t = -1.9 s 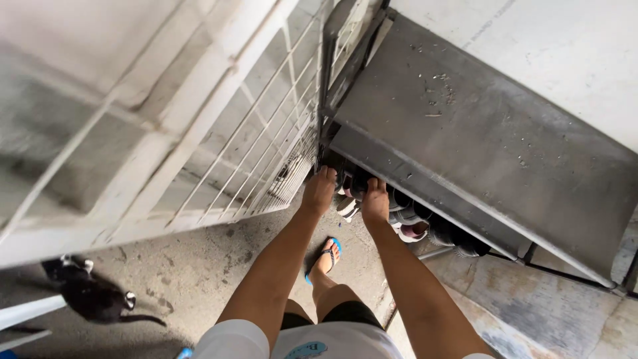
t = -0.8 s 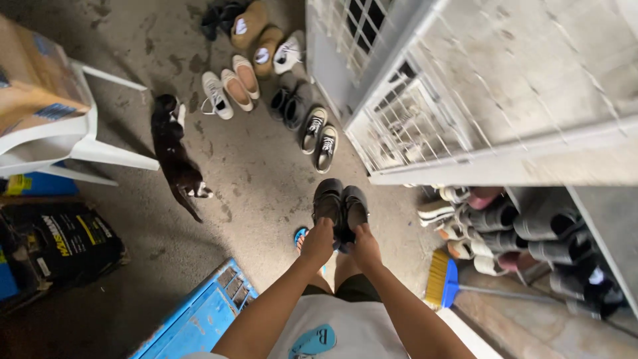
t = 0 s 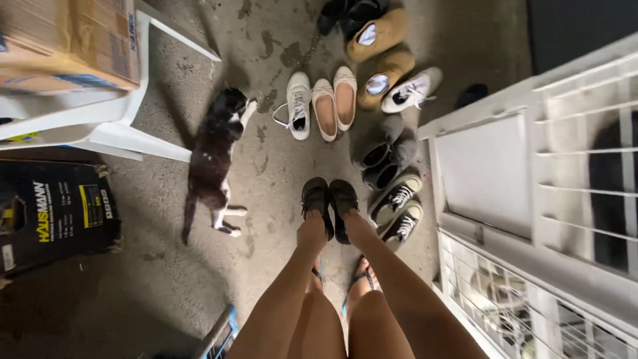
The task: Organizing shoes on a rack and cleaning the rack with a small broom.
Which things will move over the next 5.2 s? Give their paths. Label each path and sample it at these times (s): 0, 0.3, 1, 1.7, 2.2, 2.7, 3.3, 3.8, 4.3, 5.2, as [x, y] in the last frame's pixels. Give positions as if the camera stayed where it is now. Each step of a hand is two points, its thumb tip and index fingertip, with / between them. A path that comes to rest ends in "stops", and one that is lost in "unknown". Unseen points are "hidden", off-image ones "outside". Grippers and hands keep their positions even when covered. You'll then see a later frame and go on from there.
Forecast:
black cross-strap flat shoe: [316, 204] [315, 190] [333, 161] stops
black cross-strap flat shoe: [344, 206] [339, 188] [352, 159] stops
gray lace-up shoe: hidden hidden hidden outside outside outside outside outside [384, 291] [334, 223]
gray lace-up shoe: hidden hidden hidden outside outside outside outside outside [417, 308] [356, 221]
left hand: [323, 229]/[314, 217] [322, 225]/[316, 205] [365, 295]/[359, 277] outside outside outside outside outside outside/[404, 347] [345, 272]/[347, 259]
right hand: [352, 231]/[352, 227] [349, 221]/[343, 213] [388, 303]/[389, 278] outside outside outside outside outside outside/[437, 355] [362, 266]/[353, 250]

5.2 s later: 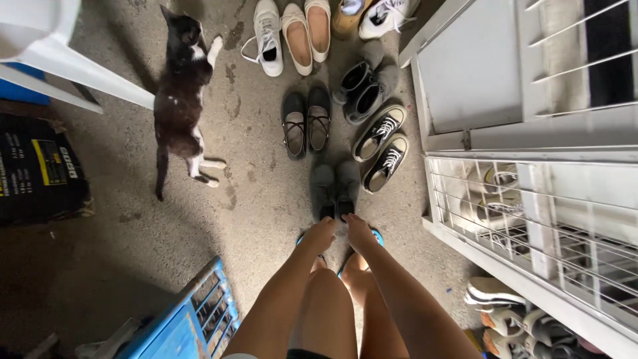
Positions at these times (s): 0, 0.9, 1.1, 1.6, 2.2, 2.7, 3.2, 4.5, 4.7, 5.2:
gray lace-up shoe: [323, 191] [344, 198] stops
gray lace-up shoe: [347, 188] [368, 200] stops
glossy black loafer: outside outside outside outside outside outside [366, 289] [260, 148] [273, 146] [273, 146]
glossy black loafer: outside outside outside outside outside outside [405, 287] [288, 140] [295, 144] [295, 144]
left hand: [333, 238]/[335, 224] outside outside outside outside outside outside/[372, 346] [256, 173]/[259, 162] [267, 180]/[269, 175] [295, 229]/[294, 216]
right hand: [353, 230]/[342, 215] outside outside outside outside outside outside/[412, 345] [293, 167]/[289, 160] [290, 174]/[285, 161] [320, 222]/[319, 198]

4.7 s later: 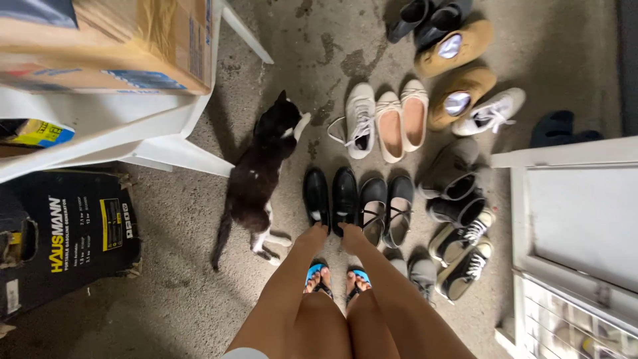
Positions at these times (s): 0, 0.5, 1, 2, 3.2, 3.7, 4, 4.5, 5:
left hand: [321, 240]/[323, 234] [360, 330]/[360, 313] outside outside outside outside outside outside outside
right hand: [346, 240]/[342, 223] [387, 327]/[390, 298] outside outside outside outside outside outside outside

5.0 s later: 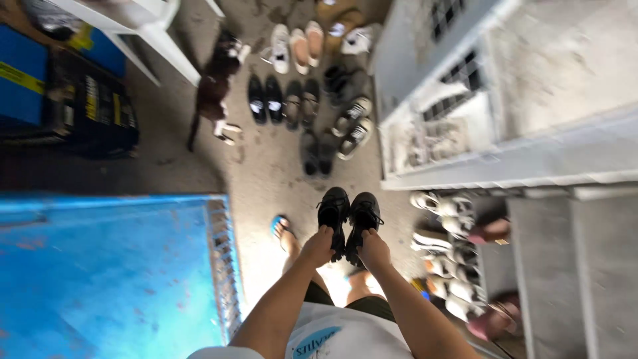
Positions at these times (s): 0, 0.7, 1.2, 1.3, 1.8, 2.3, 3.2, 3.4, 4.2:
chunky black lace-up shoe: [333, 217] [267, 171] [279, 163] stops
chunky black lace-up shoe: [363, 223] [292, 170] [302, 159] stops
maroon strap flat shoe: [489, 232] [489, 232] [489, 232] [489, 232] [489, 232] [489, 232] [489, 232] [489, 232] [480, 255]
maroon strap flat shoe: [495, 319] [495, 319] [495, 319] [495, 319] [495, 319] [495, 319] [495, 319] [495, 319] [483, 335]
left hand: [333, 252]/[329, 235] [266, 190]/[262, 177] [284, 187]/[280, 177] [286, 188]/[282, 176] [296, 184]/[291, 172] [303, 204]/[300, 189] [438, 277]/[442, 252] [477, 302]/[486, 281] [482, 271]/[493, 266]
right hand: [358, 247]/[364, 236] [291, 185]/[289, 178] [300, 178]/[299, 172] [302, 175]/[297, 169] [299, 188]/[297, 177] [326, 204]/[334, 186] [452, 293]/[476, 288] [482, 322]/[507, 323] [483, 343]/[487, 333]

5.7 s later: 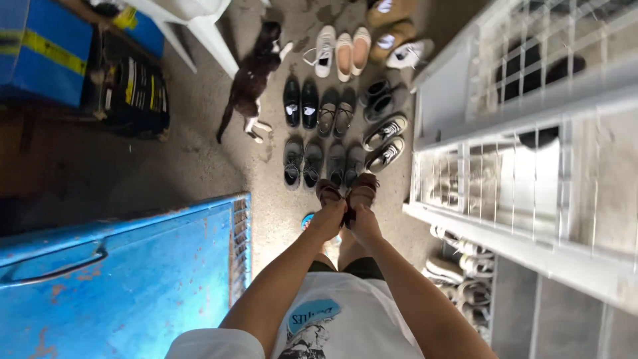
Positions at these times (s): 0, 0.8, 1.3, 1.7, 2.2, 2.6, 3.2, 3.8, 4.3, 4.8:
maroon strap flat shoe: [329, 195] [294, 162] [279, 158] [284, 173] stops
maroon strap flat shoe: [361, 195] [311, 148] [295, 140] [294, 150] stops
left hand: [340, 217]/[343, 206] [301, 166]/[298, 158] [287, 167]/[284, 162] [308, 175]/[307, 166] [358, 196]/[358, 189] [368, 224]/[375, 208] [416, 284]/[420, 268] [480, 294]/[488, 276] [502, 265]/[521, 256] [494, 262]/[497, 258]
right hand: [350, 220]/[355, 211] [313, 154]/[309, 147] [296, 155]/[287, 147] [310, 171]/[304, 163] [362, 203]/[366, 187] [381, 229]/[396, 218] [421, 308]/[435, 303] [490, 312]/[504, 309] [492, 273]/[512, 271] [500, 279]/[500, 277]

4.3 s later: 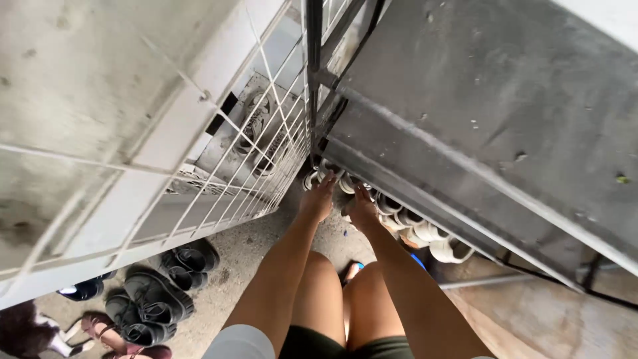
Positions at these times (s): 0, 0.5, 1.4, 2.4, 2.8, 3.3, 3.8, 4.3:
light gray sneaker: [327, 174] [324, 187] outside [126, 338] [133, 285] [132, 274] [127, 274] [136, 251]
light gray sneaker: [349, 183] [350, 202] [243, 347] [136, 306] [122, 257] [138, 247] [136, 246] [144, 226]
left hand: [332, 204]/[334, 175] [323, 213]/[322, 205] outside outside/[109, 348] [141, 294]/[123, 293] [145, 281]/[131, 290] [143, 292]/[123, 291] [151, 353]/[126, 337]
right hand: [349, 207]/[357, 183] [355, 210]/[354, 206] outside [139, 328]/[131, 322] [125, 276]/[115, 271] [146, 263]/[138, 258] [156, 277]/[141, 269] [161, 323]/[154, 298]

